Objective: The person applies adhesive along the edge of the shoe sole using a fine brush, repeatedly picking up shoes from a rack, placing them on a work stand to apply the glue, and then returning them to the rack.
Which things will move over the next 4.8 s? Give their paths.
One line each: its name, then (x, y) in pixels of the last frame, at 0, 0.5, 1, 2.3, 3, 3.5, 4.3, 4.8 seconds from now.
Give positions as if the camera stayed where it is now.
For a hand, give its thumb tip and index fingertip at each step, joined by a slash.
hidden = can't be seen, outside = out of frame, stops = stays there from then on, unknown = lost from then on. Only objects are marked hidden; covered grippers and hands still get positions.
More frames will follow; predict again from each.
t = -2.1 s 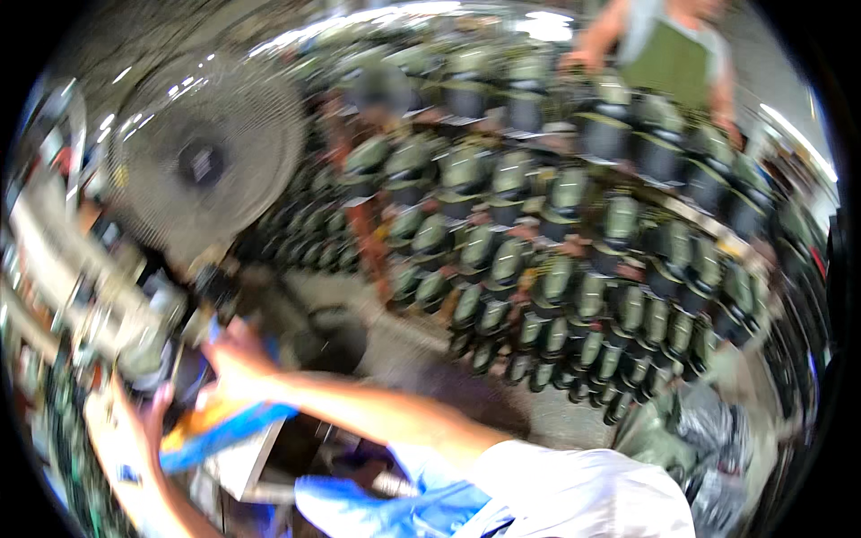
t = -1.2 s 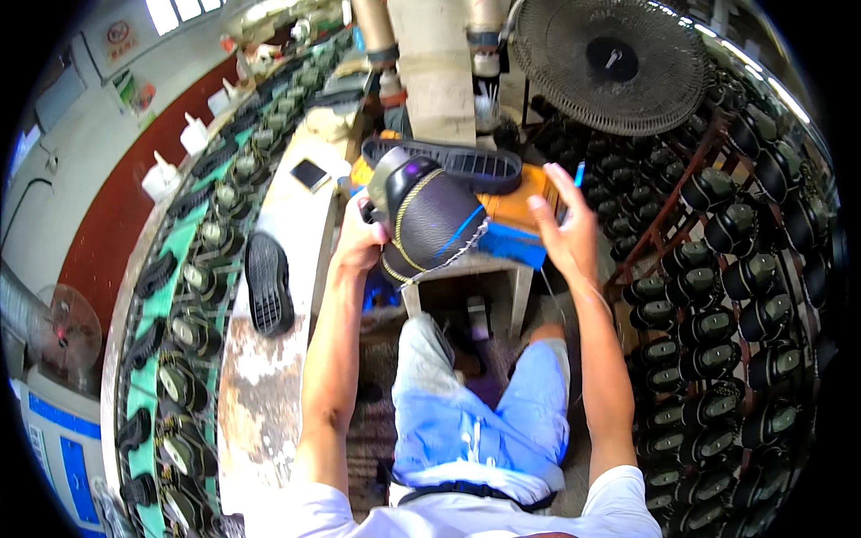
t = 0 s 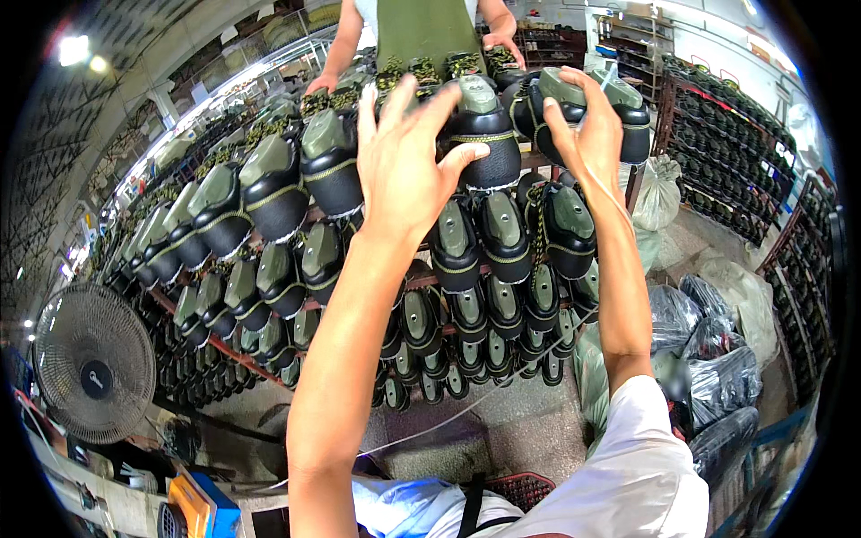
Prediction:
black shoe upper on green last: (404, 132) (393, 130) (416, 372) (172, 525) (176, 527) (175, 525) (175, 528) (177, 533)
fine applicator pen with tube: (605, 81) (465, 291) hidden hidden hidden hidden hidden hidden
black rubber sole: (171, 522) hidden hidden outside outside outside outside outside
left hand: (481, 148)/(442, 90) (439, 153)/(375, 129) (387, 445)/(347, 397) outside outside outside outside outside
right hand: (553, 99)/(567, 73) (446, 326)/(426, 306) (447, 374)/(407, 375) (186, 517)/(163, 497) (186, 511)/(168, 496) (187, 509)/(167, 495) (175, 510)/(164, 495) (172, 510)/(169, 500)

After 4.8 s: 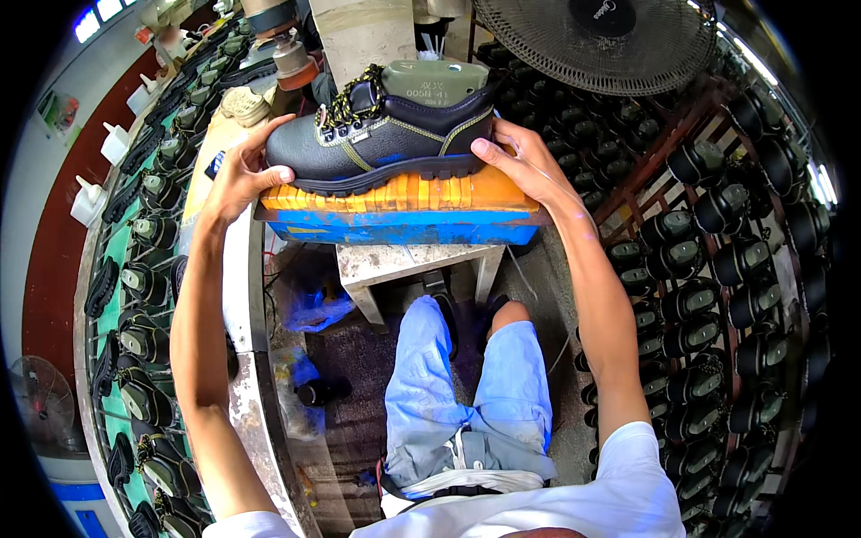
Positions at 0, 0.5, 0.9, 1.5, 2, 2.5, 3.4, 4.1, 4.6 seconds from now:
black shoe upper on green last: (383, 132) (385, 135) (375, 139) (437, 184) (449, 174) (361, 204) (393, 138) (386, 168) (432, 136)
fine applicator pen with tube: hidden hidden (569, 173) (552, 286) (513, 273) (404, 261) (496, 186) (406, 221) (438, 181)
orange and blue rotating work stand: (401, 208) (401, 208) (409, 207) (429, 231) (439, 225) (380, 248) (401, 205) (396, 224) (415, 200)
black rubber sole: (387, 175) (383, 178) (387, 180) (433, 228) (433, 216) (373, 222) (389, 150) (401, 172) (432, 142)
left hand: (297, 179)/(294, 119) (293, 198)/(293, 121) (314, 216)/(285, 152) (505, 317)/(509, 279) (514, 311)/(518, 276) (324, 299)/(318, 286) (310, 199)/(263, 162) (280, 255)/(286, 236) (275, 219)/(281, 201)
right hand: (472, 146)/(466, 129) (471, 145)/(468, 128) (579, 182)/(560, 166) (573, 304)/(542, 275) (518, 279)/(495, 258) (417, 268)/(395, 256) (502, 198)/(485, 182) (423, 232)/(395, 216) (448, 191)/(427, 173)

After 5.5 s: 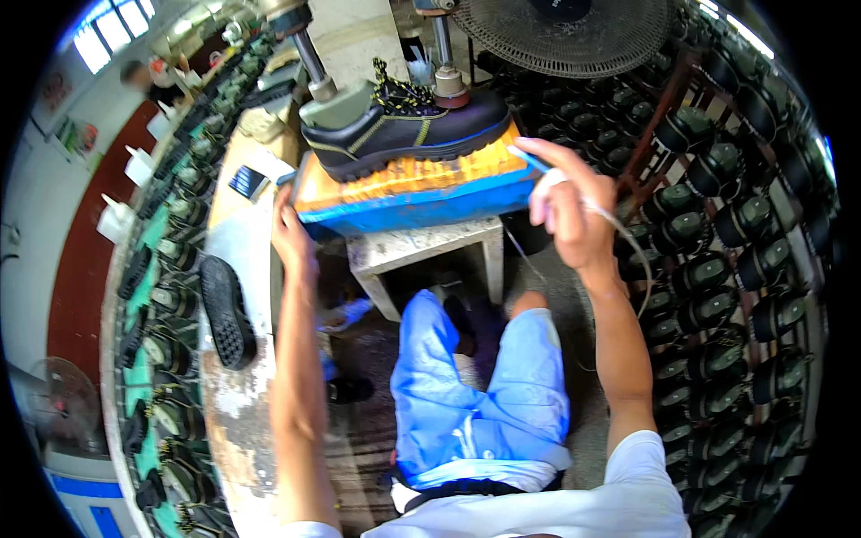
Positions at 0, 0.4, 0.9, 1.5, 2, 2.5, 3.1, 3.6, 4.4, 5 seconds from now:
black shoe upper on green last: (404, 124) (399, 138) (403, 114) (472, 194) (765, 424) hidden hidden hidden hidden hidden
black shoe upper on green last: hidden hidden hidden hidden hidden hidden (816, 330) (550, 389) (360, 132) (386, 130)
fine applicator pen with tube: (541, 167) (474, 151) (485, 116) (719, 200) outside hidden hidden hidden (492, 115) (486, 108)
orange and blue rotating work stand: (410, 191) (400, 212) (416, 198) (411, 204) stops
black rubber sole: (410, 157) (377, 187) (390, 167) (358, 136) (358, 136) (358, 136) (358, 136) (358, 136) (406, 163) (401, 181)
left hand: (293, 204)/(298, 189) (385, 237)/(367, 212) (397, 138)/(363, 84) (413, 221)/(428, 153) (747, 504)/(774, 480) unknown
right hand: (554, 179)/(522, 152) (417, 209)/(451, 156) (436, 170)/(460, 125) (674, 242)/(675, 172) (688, 513)/(705, 513) unknown

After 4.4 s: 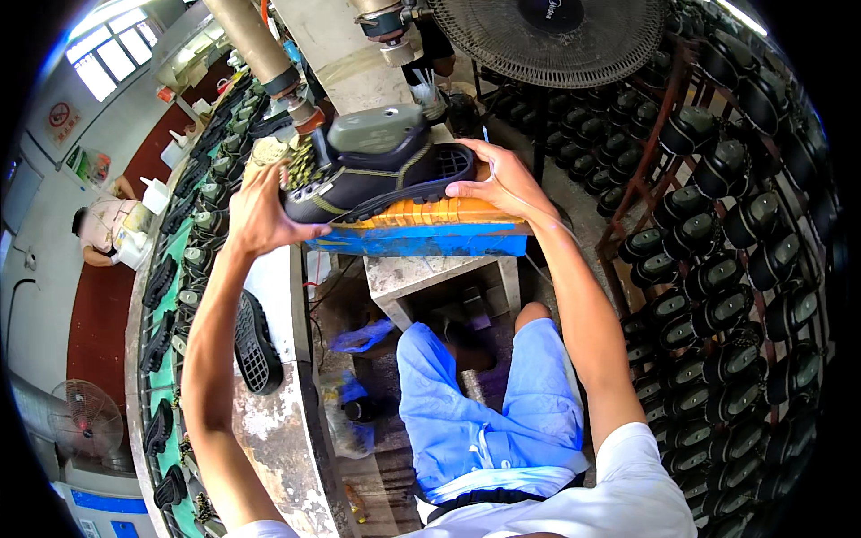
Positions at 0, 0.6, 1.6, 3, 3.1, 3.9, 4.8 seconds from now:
black shoe upper on green last: (361, 164) (385, 161) (381, 166) (381, 159) (377, 161) (382, 163) (401, 141)
fine applicator pen with tube: (487, 137) (481, 131) hidden hidden hidden hidden (532, 201)
black rubber sole: (410, 186) (406, 203) (409, 203) (401, 198) (401, 198) (396, 201) (421, 168)
left hand: (323, 227)/(281, 163) (346, 220)/(312, 167) (316, 214)/(309, 159) (300, 185)/(305, 158) (305, 194)/(306, 161) (314, 213)/(306, 161) (347, 235)/(312, 204)
right hand: (448, 192)/(456, 142) (453, 189)/(453, 145) (461, 180)/(461, 144) (460, 183)/(459, 146) (460, 183)/(460, 147) (456, 163)/(459, 149) (545, 187)/(532, 178)

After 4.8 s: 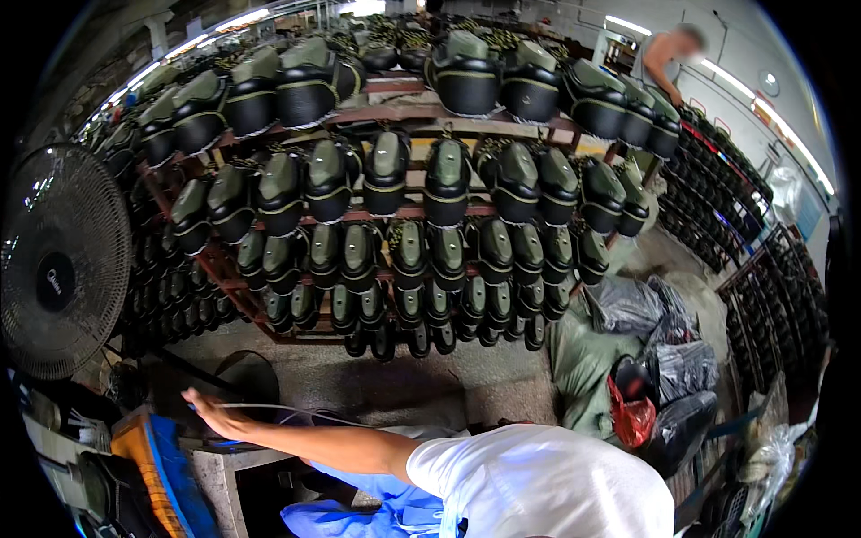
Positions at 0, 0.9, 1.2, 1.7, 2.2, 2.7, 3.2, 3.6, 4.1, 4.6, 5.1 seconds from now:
black shoe upper on green last: (114, 495) (163, 499) (159, 479) (173, 529) (153, 530) (144, 513) (153, 513) (142, 506) (136, 481) (132, 461) (130, 482)
fine applicator pen with tube: (199, 406) (214, 535) (204, 534) outside outside (156, 482) (185, 520) outside (155, 489) (165, 463) (160, 438)
orange and blue rotating work stand: (161, 477) (215, 517) (210, 514) outside (195, 530) (191, 514) (216, 522) (191, 521) (185, 496) (194, 488) (189, 498)
black rubber sole: (139, 495) (196, 514) (188, 501) (200, 537) outside (156, 518) (178, 529) (152, 504) (147, 483) (160, 467) (158, 487)
right hand: (188, 392)/(183, 390) (228, 528)/(213, 535) (218, 530)/outside outside outside (160, 476)/(152, 484) (195, 513)/(182, 525) (184, 537)/outside (163, 493)/(148, 489) (171, 460)/(159, 462) (164, 430)/(148, 442)

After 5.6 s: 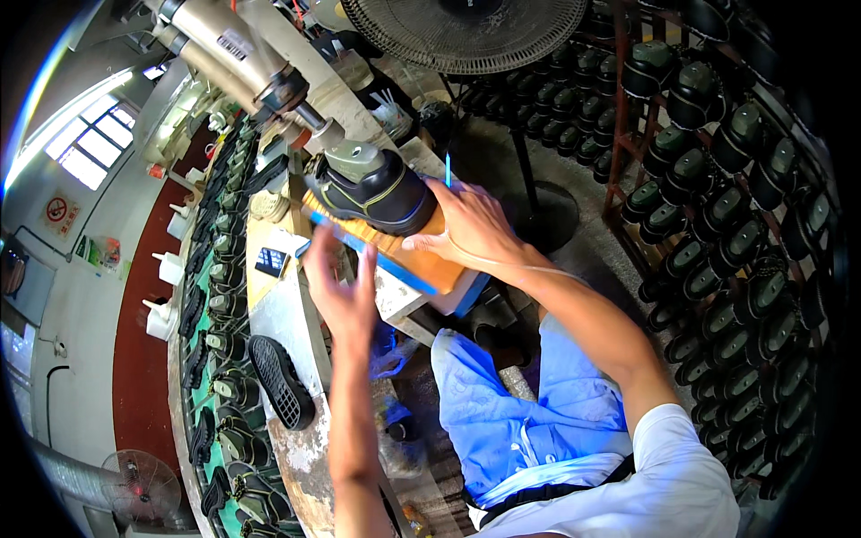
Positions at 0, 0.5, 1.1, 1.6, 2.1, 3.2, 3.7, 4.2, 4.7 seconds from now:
black shoe upper on green last: (374, 186) (355, 167) (434, 307) (748, 354) hidden hidden hidden hidden hidden
black shoe upper on green last: hidden hidden hidden hidden hidden (742, 137) (488, 367) (321, 202) (351, 188)
fine applicator pen with tube: (448, 172) (439, 145) (552, 259) (738, 441) hidden hidden (479, 284) (443, 137) (439, 133)
orange and blue rotating work stand: (397, 253) (412, 239) (420, 223) stops
black rubber sole: (374, 222) (382, 209) (363, 202) (363, 202) (363, 202) (363, 202) (363, 202) (386, 199) (383, 219)
left hand: (367, 247)/(328, 229) (356, 194)/(306, 168) (397, 331)/(395, 278) (689, 420)/(761, 383) unknown
right hand: (408, 245)/(431, 183) (412, 211)/(423, 157) (552, 272)/(528, 261) (730, 451)/(717, 341) unknown

